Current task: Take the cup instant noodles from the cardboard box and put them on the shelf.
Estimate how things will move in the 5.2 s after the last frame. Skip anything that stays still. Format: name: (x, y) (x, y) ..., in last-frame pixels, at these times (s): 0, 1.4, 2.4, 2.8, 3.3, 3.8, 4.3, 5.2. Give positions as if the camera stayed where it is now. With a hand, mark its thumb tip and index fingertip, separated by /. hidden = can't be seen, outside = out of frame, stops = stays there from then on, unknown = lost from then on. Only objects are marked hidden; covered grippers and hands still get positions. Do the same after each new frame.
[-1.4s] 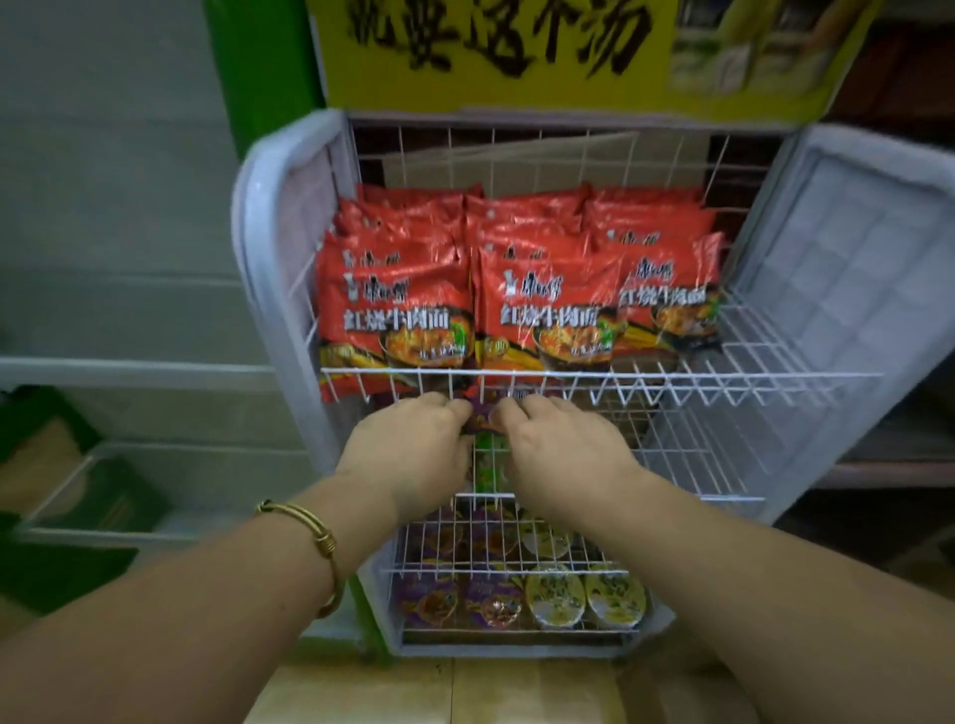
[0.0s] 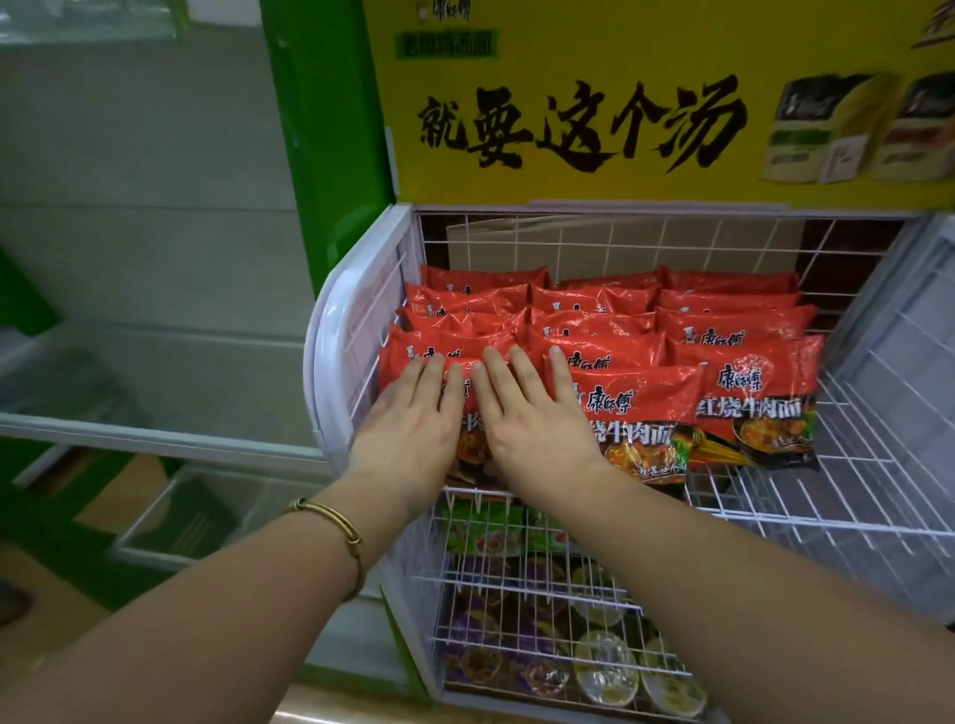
red instant noodle packet: (621, 427) (619, 429) (578, 397) (577, 397) (597, 404) (583, 404) stops
red instant noodle packet: (749, 403) (749, 403) (749, 403) (749, 403) (749, 403) (739, 402) (732, 393) (736, 380)
left hand: (451, 431)/(454, 347) (535, 438)/(513, 341) (569, 418)/(583, 325) (572, 420)/(581, 326) (624, 441)/(607, 335) (747, 440)/(734, 335) (741, 411)/(754, 320) (757, 394)/(764, 311)
right hand: (491, 434)/(479, 350) (542, 453)/(569, 336) (595, 441)/(606, 333) (601, 427)/(606, 333) (638, 466)/(679, 336) (766, 448)/(808, 343) (747, 426)/(795, 329) (759, 406)/(790, 315)

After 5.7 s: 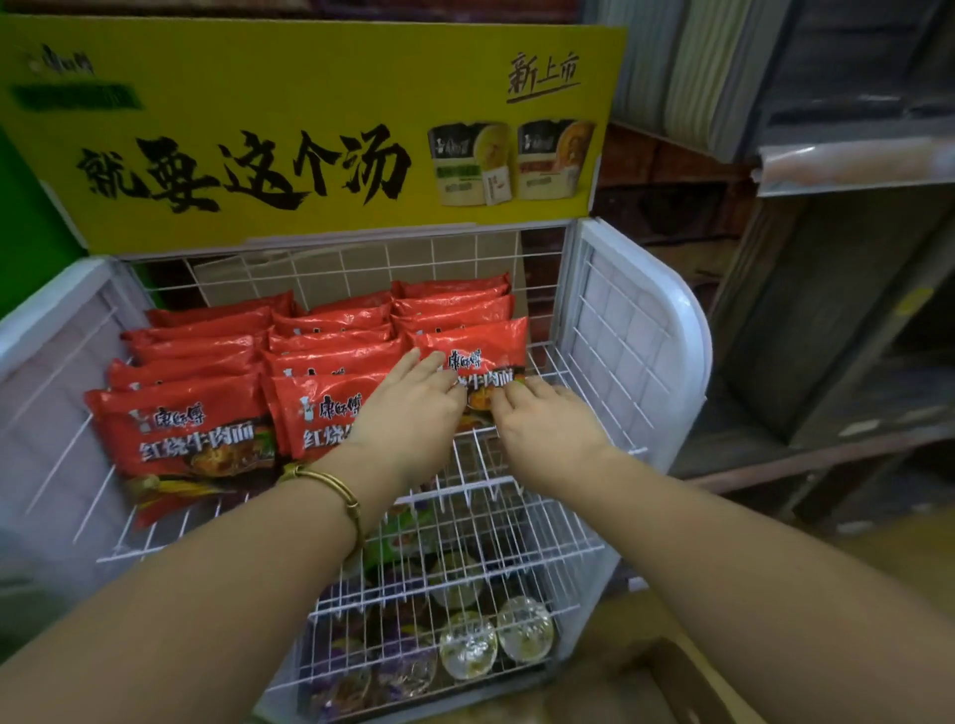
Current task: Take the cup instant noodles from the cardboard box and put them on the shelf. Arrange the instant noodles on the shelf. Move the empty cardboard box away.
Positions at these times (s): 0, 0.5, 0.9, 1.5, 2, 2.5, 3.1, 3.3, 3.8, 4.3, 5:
open brown cardboard box: (649, 694) (649, 694) (649, 694) (649, 694) (649, 694) (649, 694) (649, 694) (649, 694) (649, 694) (649, 694) outside
left hand: (447, 403)/(467, 374) (500, 512)/(490, 532) (694, 604)/(683, 573) outside outside outside (854, 617)/(827, 628) (866, 607)/(842, 615) (866, 694)/outside outside outside
right hand: (511, 434)/(500, 392) (582, 553)/(576, 534) (755, 678)/(749, 655) outside outside outside outside (953, 604)/(954, 593) (930, 662)/(915, 644) outside outside

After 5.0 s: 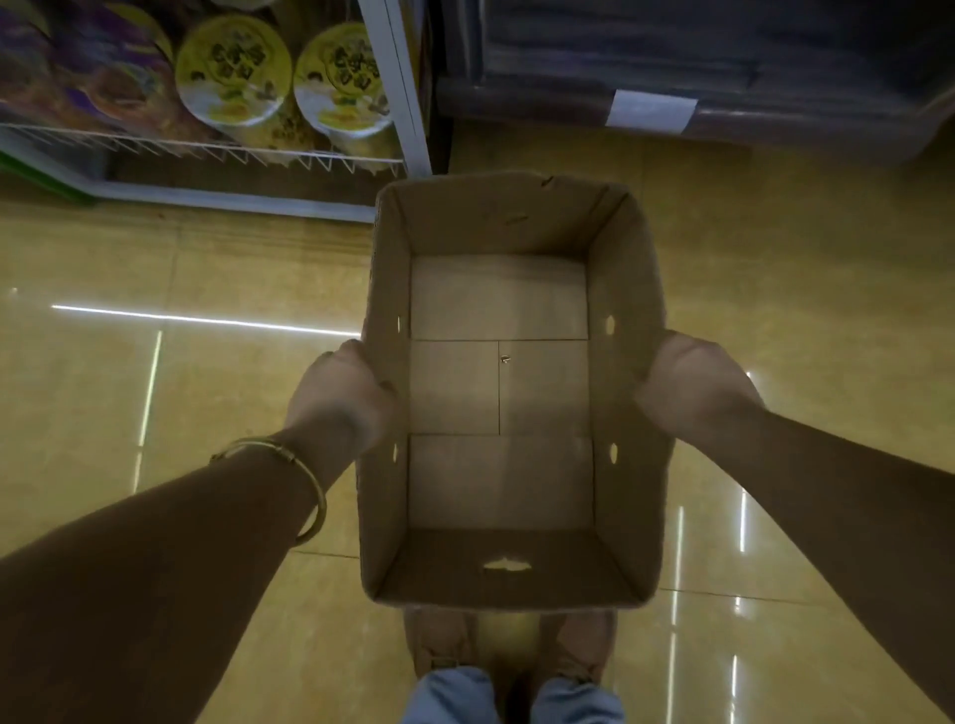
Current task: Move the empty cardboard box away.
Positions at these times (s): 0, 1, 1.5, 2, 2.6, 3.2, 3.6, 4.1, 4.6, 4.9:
open brown cardboard box: (507, 391) (515, 396) (549, 405) (870, 459) hidden hidden hidden hidden hidden hidden
left hand: (383, 378)/(365, 354) (373, 407)/(367, 389) (336, 356)/(332, 335) unknown
right hand: (640, 380)/(650, 377) (656, 408)/(664, 404) (831, 373)/(820, 372) unknown

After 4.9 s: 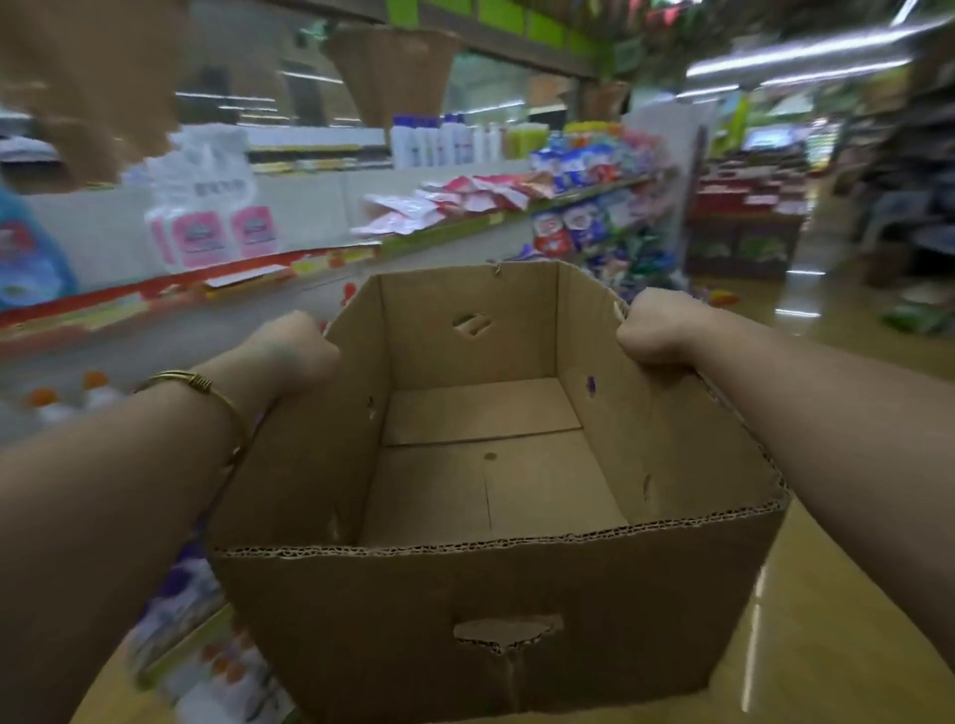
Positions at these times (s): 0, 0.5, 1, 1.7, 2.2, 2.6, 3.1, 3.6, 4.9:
open brown cardboard box: (492, 485) (565, 397) (711, 385) (905, 347) (916, 323) (895, 282) (900, 270) (941, 257) (904, 237)
left hand: (320, 353)/(323, 364) (460, 286)/(453, 298) (614, 271)/(608, 281) (788, 252)/(791, 253) (821, 241)/(820, 246) (816, 219)/(816, 221) (827, 218)/(824, 220) (865, 211)/(864, 213) (850, 207)/(844, 209)
right hand: (633, 322)/(641, 342) (714, 284)/(722, 295) (914, 293)/(925, 308) outside outside outside outside outside outside

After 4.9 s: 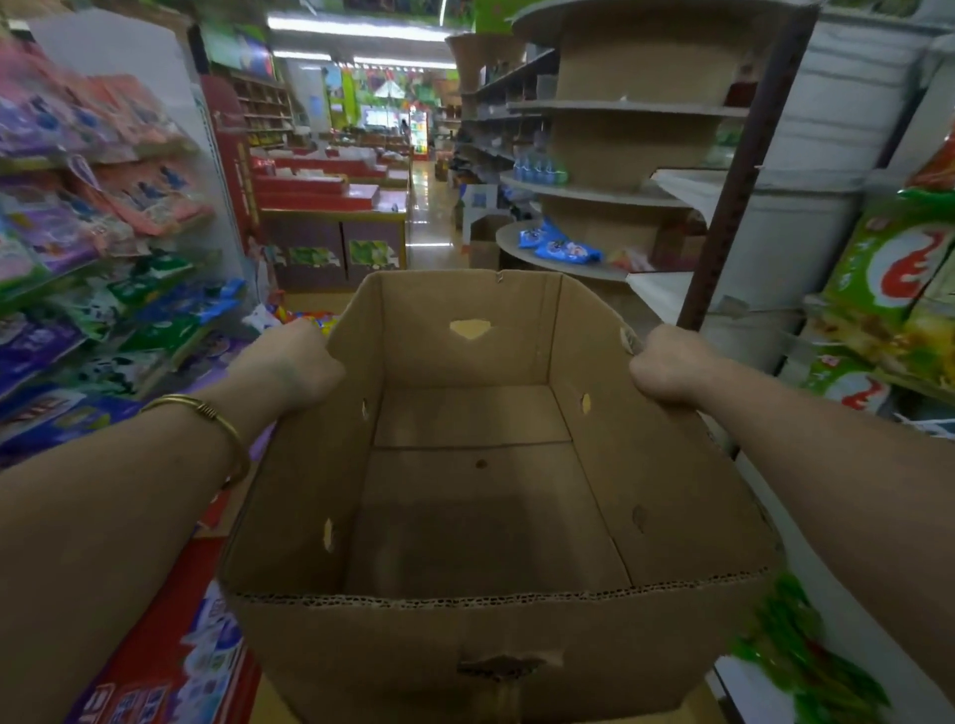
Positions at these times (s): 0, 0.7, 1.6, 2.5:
open brown cardboard box: (488, 493) (505, 472) (480, 561) (477, 657)
left hand: (330, 368)/(314, 379) (394, 407)/(375, 408) (402, 548)/(400, 550) (411, 669)/(418, 671)
right hand: (642, 363)/(646, 377) (612, 404)/(616, 412) (551, 536)/(554, 536) (542, 655)/(541, 655)

